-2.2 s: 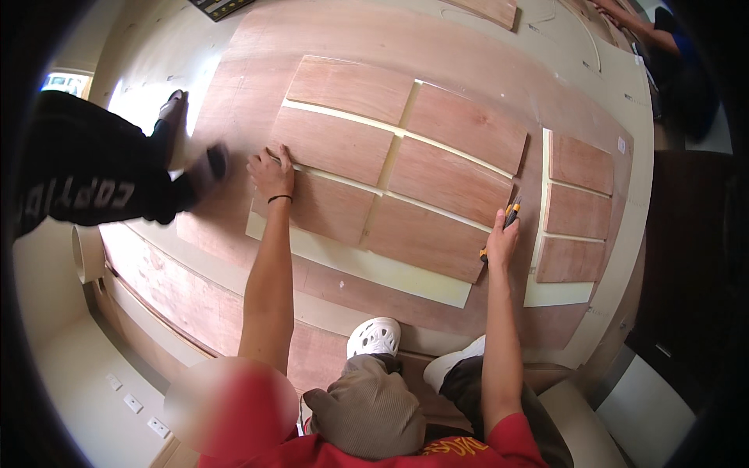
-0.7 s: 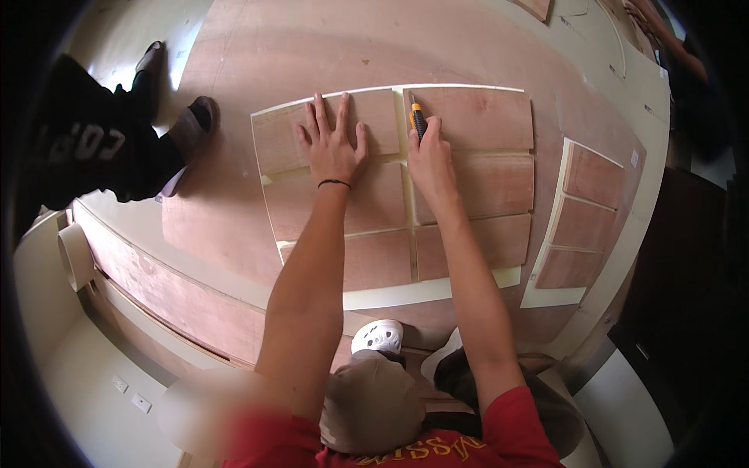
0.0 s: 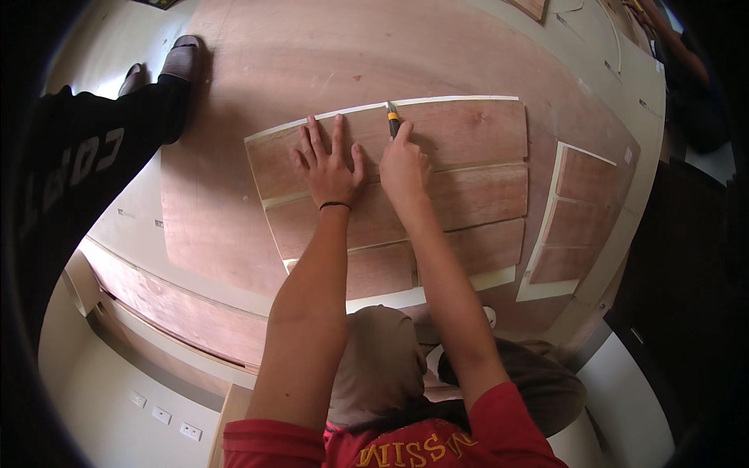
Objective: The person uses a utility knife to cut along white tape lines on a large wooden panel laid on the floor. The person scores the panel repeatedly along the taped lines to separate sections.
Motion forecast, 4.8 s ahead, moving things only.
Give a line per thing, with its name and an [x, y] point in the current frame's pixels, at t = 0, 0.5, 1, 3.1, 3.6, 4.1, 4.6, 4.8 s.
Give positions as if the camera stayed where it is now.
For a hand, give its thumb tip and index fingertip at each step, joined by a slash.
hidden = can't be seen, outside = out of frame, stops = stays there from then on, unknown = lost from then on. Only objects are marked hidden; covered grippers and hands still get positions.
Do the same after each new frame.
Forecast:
yellow and black utility knife: [394, 126] [445, 120] [443, 128] [390, 124] [399, 126] [436, 162] [423, 170] [435, 167]
right hand: [388, 139]/[405, 128] [434, 126]/[442, 124] [432, 130]/[441, 130] [388, 139]/[400, 131] [399, 135]/[409, 123] [429, 187]/[452, 135] [425, 192]/[439, 149] [437, 195]/[453, 146]

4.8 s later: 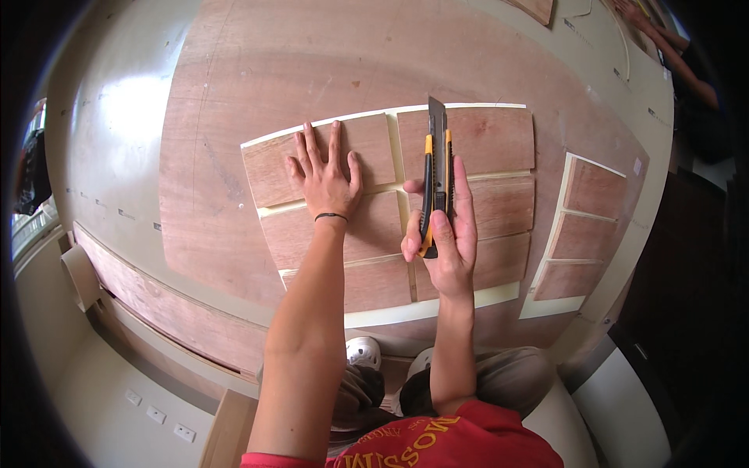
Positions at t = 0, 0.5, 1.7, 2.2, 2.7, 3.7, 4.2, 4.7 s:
yellow and black utility knife: [437, 178] [433, 180] [451, 176] [435, 183] [443, 187] [444, 179] [422, 159] [397, 143]
right hand: [438, 208]/[456, 156] [446, 212]/[443, 158] [453, 215]/[437, 185] [435, 215]/[419, 206] [443, 215]/[425, 190] [449, 209]/[434, 189] [419, 186]/[420, 174] [391, 167]/[406, 149]

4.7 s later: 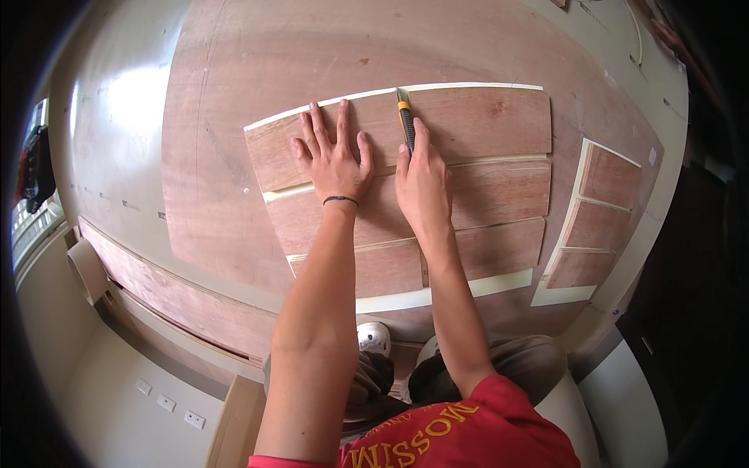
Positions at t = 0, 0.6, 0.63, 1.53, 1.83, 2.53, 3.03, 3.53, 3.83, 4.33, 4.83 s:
yellow and black utility knife: [407, 123] [408, 116] [408, 116] [410, 104] [409, 103] [414, 158] [416, 175] [401, 106] [402, 103] [402, 105] [405, 142]
right hand: [402, 147]/[417, 129] [402, 134]/[417, 121] [400, 134]/[415, 122] [405, 113]/[418, 103] [405, 117]/[417, 106] [412, 175]/[421, 162] [410, 191]/[421, 180] [397, 121]/[409, 110] [400, 122]/[412, 109] [396, 120]/[410, 112] [407, 166]/[413, 152]

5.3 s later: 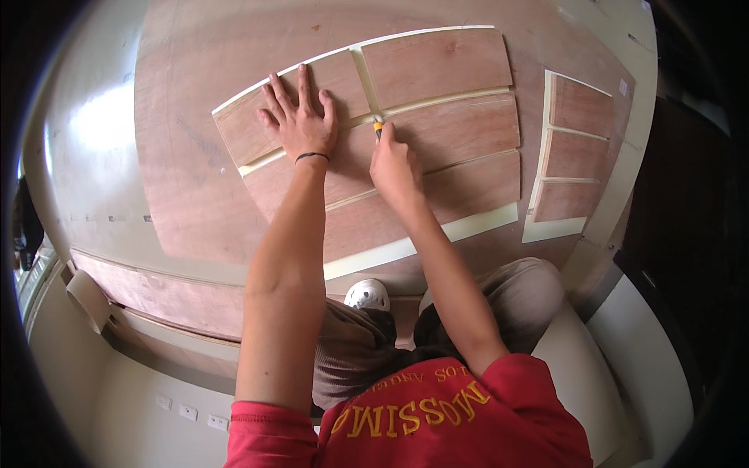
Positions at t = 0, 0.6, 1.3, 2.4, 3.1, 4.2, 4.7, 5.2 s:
yellow and black utility knife: [378, 130] [371, 69] [363, 71] [367, 72] [384, 143] [361, 61] [370, 97] [382, 132]
right hand: [378, 147]/[387, 134] [367, 80]/[377, 75] [360, 87]/[371, 80] [366, 91]/[375, 82] [385, 161]/[394, 148] [360, 75]/[371, 69] [371, 114]/[380, 109] [383, 148]/[391, 141]

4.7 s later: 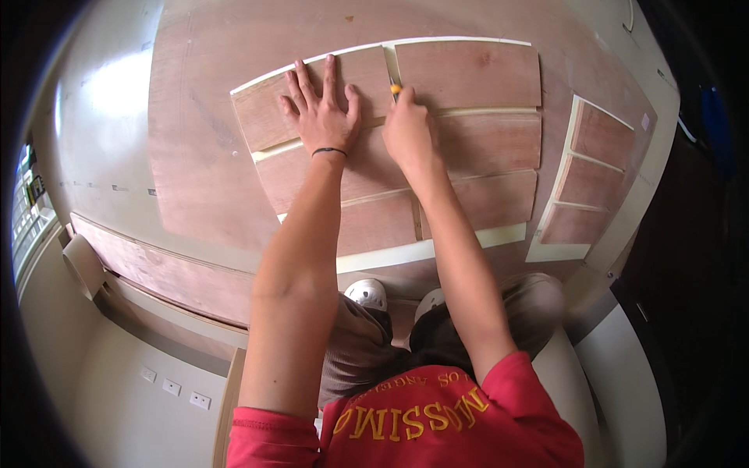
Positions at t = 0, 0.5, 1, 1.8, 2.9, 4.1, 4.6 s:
yellow and black utility knife: [396, 92] [403, 130] [411, 131] [390, 51] [407, 142] [408, 136] [410, 134]
left hand: [348, 85]/[332, 54] [349, 80]/[331, 49] [344, 115]/[324, 86] [349, 119]/[332, 89] stops
right hand: [394, 110]/[404, 106] [402, 146]/[411, 140] [407, 144]/[417, 141] [390, 64]/[398, 58] [405, 154]/[416, 149] [404, 147]/[415, 146] [405, 145]/[415, 144]

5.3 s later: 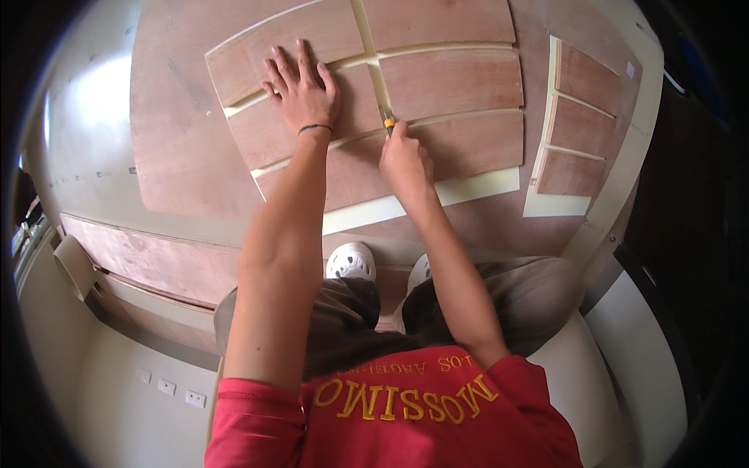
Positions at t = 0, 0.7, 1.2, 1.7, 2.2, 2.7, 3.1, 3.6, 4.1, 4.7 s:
yellow and black utility knife: [390, 126] [380, 77] [378, 77] [383, 87] [396, 138] [388, 78] [375, 59] [373, 64] [373, 63] [385, 111]
right hand: [389, 138]/[399, 134] [377, 88]/[388, 88] [379, 92]/[388, 88] [381, 102]/[393, 100] [393, 151]/[403, 148] [383, 87]/[395, 87] [372, 68]/[384, 66] [370, 74]/[382, 76] [369, 72]/[382, 74] [384, 123]/[395, 119]

